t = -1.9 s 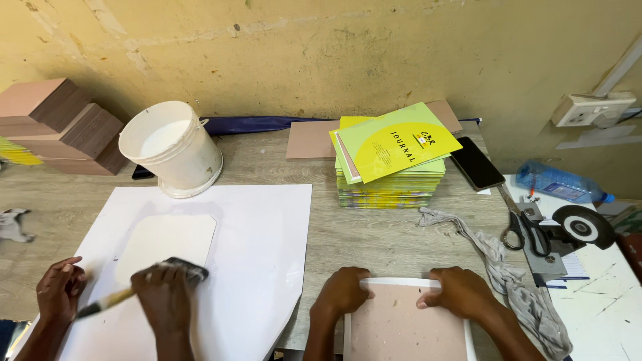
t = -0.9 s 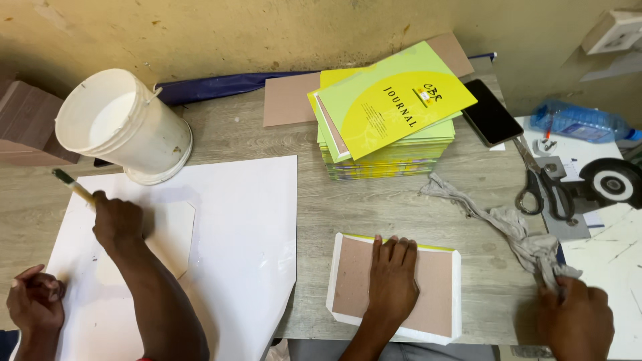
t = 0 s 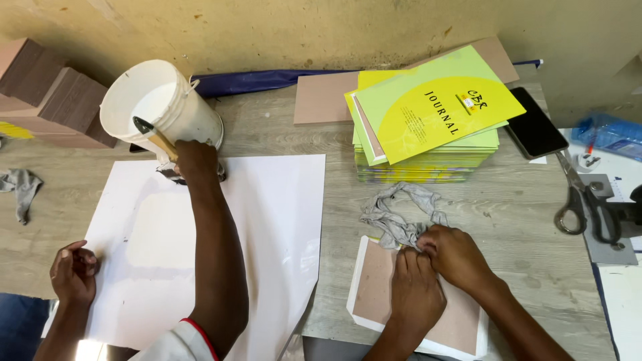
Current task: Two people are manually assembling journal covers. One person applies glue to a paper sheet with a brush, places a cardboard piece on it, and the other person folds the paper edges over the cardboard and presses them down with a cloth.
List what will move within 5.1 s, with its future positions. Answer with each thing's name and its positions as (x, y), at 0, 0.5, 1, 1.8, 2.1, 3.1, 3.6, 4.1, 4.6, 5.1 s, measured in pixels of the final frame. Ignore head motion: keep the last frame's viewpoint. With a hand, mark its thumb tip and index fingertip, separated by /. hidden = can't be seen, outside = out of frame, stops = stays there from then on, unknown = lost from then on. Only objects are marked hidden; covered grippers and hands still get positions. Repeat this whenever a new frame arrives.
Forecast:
cardboard journal cover with green-yellow paper edges: (419, 298) (418, 296) (426, 294) (423, 300) (421, 300) (476, 347) (488, 352) (481, 352) (453, 304) (436, 322)
grey cloth rag: (401, 216) (405, 212) (413, 211) (463, 245) (534, 235) stops
left hand: (427, 279)/(429, 269) (432, 275)/(418, 245) (424, 277)/(407, 260) (403, 274)/(395, 265) (392, 277)/(389, 263) (413, 292)/(418, 301) (439, 306)/(443, 295) (434, 288)/(430, 305) (401, 312)/(416, 300) (396, 281)/(409, 291)
right hand: (435, 259)/(428, 266) (433, 254)/(432, 259) (436, 260)/(443, 269) (533, 269)/(525, 274) (444, 249)/(434, 239) (425, 293)/(410, 296) (442, 292)/(431, 299) (438, 294)/(435, 304) (519, 254)/(511, 252) (515, 278)/(499, 259)

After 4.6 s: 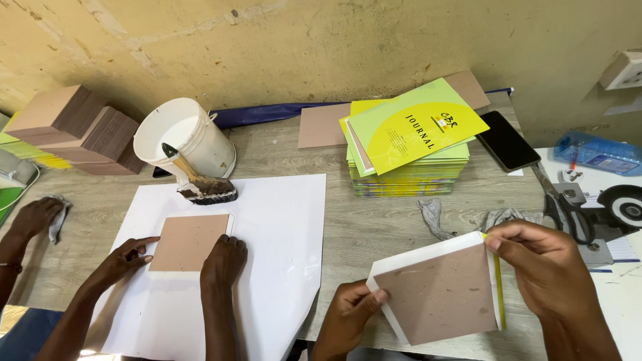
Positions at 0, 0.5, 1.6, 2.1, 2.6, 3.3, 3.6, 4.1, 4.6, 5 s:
cardboard journal cover with green-yellow paper edges: (438, 293) (423, 308) (417, 288) (422, 285) (416, 286) (417, 284) (413, 281) (413, 286) (417, 290) (426, 307)
grey cloth rag: (497, 219) (497, 219) (497, 219) (497, 219) (418, 202) (466, 208) (400, 207) (528, 233) (534, 240) (534, 240)
left hand: (391, 297)/(405, 289) (384, 267)/(396, 277) (371, 262)/(376, 250) (404, 281)/(412, 246) (402, 281)/(408, 262) (398, 279)/(390, 249) (395, 271)/(392, 259) (392, 273)/(391, 260) (374, 276)/(361, 252) (383, 266)/(380, 254)
right hand: (495, 249)/(488, 248) (493, 270)/(480, 257) (453, 274)/(449, 255) (453, 281)/(445, 257) (407, 249)/(405, 248) (453, 260)/(452, 263) (380, 246)/(374, 251) (515, 258)/(513, 264) (374, 244)/(375, 240) (387, 261)/(388, 267)

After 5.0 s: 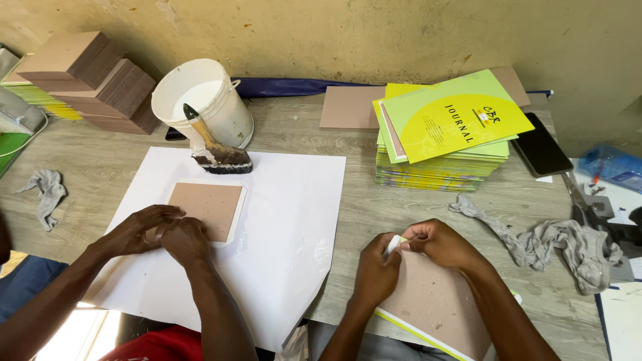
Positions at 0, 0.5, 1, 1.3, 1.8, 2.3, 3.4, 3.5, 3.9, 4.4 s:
cardboard journal cover with green-yellow paper edges: (436, 301) (470, 326) (466, 325) (452, 318) (434, 293) (416, 334) (415, 287) (413, 286) (418, 288) (420, 291)
left hand: (397, 255)/(394, 243) (419, 269)/(419, 274) (428, 266)/(422, 277) (395, 253)/(418, 267) (400, 265)/(404, 275) (448, 291)/(439, 291) (381, 229)/(375, 244) (382, 227)/(378, 243) (389, 239)/(398, 239) (414, 254)/(411, 231)
right hand: (402, 250)/(401, 257) (422, 271)/(424, 282) (428, 273)/(431, 286) (438, 267)/(435, 274) (479, 262)/(466, 232) (449, 286)/(456, 290) (486, 265)/(474, 287) (480, 269)/(467, 282) (457, 245)/(447, 239) (434, 262)/(438, 238)

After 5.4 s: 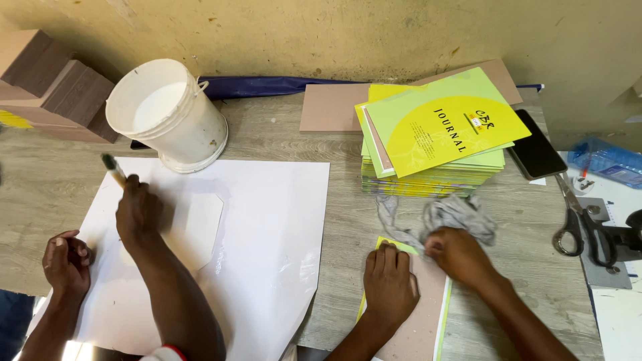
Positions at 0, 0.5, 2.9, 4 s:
cardboard journal cover with green-yellow paper edges: (409, 306) (414, 314) outside outside
grey cloth rag: (449, 218) (426, 212) (496, 236) (496, 236)
left hand: (407, 279)/(404, 268) (410, 268)/(417, 263) outside outside
right hand: (430, 256)/(429, 264) (391, 238)/(388, 248) outside outside

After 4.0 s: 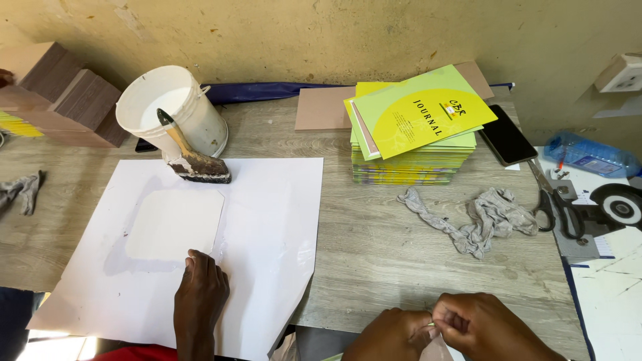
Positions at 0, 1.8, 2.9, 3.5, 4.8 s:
cardboard journal cover with green-yellow paper edges: (438, 349) (421, 324) (426, 327) (395, 319) (401, 304)
left hand: (440, 337)/(436, 343) (373, 270)/(365, 296) (364, 258)/(398, 275) (366, 269)/(346, 291) (401, 265)/(411, 246)
right hand: (442, 337)/(447, 339) (476, 319)/(460, 318) (462, 288)/(447, 290) (414, 265)/(402, 275) (404, 277)/(416, 253)

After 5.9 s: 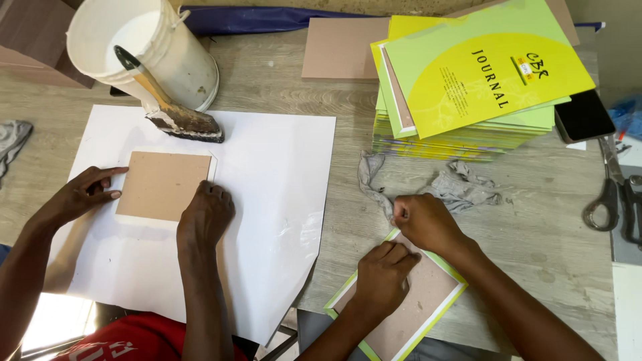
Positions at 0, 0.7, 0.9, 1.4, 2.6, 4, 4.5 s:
cardboard journal cover with green-yellow paper edges: (397, 299) (394, 302) (394, 303) (396, 299) (438, 325) (430, 300) (483, 76)
grey cloth rag: (441, 189) (457, 206) (475, 241) (534, 247) stops
left hand: (400, 268)/(418, 262) (390, 271)/(411, 267) (390, 271)/(411, 271) (375, 263)/(386, 239) (406, 283)/(393, 310) (353, 292)/(375, 277) (227, 248)/(232, 234)
right hand: (399, 226)/(405, 235) (434, 263)/(439, 270) (476, 305)/(474, 311) (485, 325)/(483, 309) (517, 292)/(494, 279) (484, 308)/(457, 315) (476, 212)/(457, 217)

